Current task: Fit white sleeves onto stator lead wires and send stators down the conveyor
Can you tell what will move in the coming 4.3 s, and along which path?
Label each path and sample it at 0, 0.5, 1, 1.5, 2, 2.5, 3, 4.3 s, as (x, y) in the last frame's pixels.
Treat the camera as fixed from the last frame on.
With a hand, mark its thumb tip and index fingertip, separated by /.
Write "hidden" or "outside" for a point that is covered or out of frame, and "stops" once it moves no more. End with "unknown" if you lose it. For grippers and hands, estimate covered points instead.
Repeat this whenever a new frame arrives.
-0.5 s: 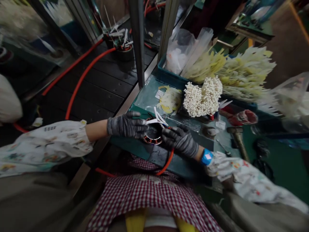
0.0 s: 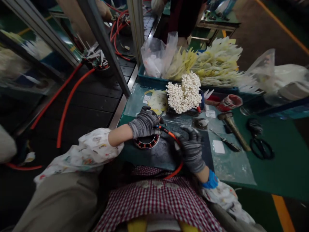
stator with orange cable and white-sleeved leads: (147, 136) (147, 136) (149, 138) (150, 140) (146, 134) (145, 136) (147, 137) (148, 148)
left hand: (160, 131)/(161, 123) (161, 131)/(162, 118) (163, 136)/(169, 135) (170, 152)/(168, 136) (139, 119)/(144, 117) (150, 111)/(148, 108) unknown
right hand: (174, 140)/(171, 133) (169, 147)/(168, 145) (204, 140)/(207, 135) (171, 148)/(168, 145) (165, 133)/(160, 126) (149, 146)/(147, 143) (174, 128)/(168, 131) (147, 158)/(143, 154)

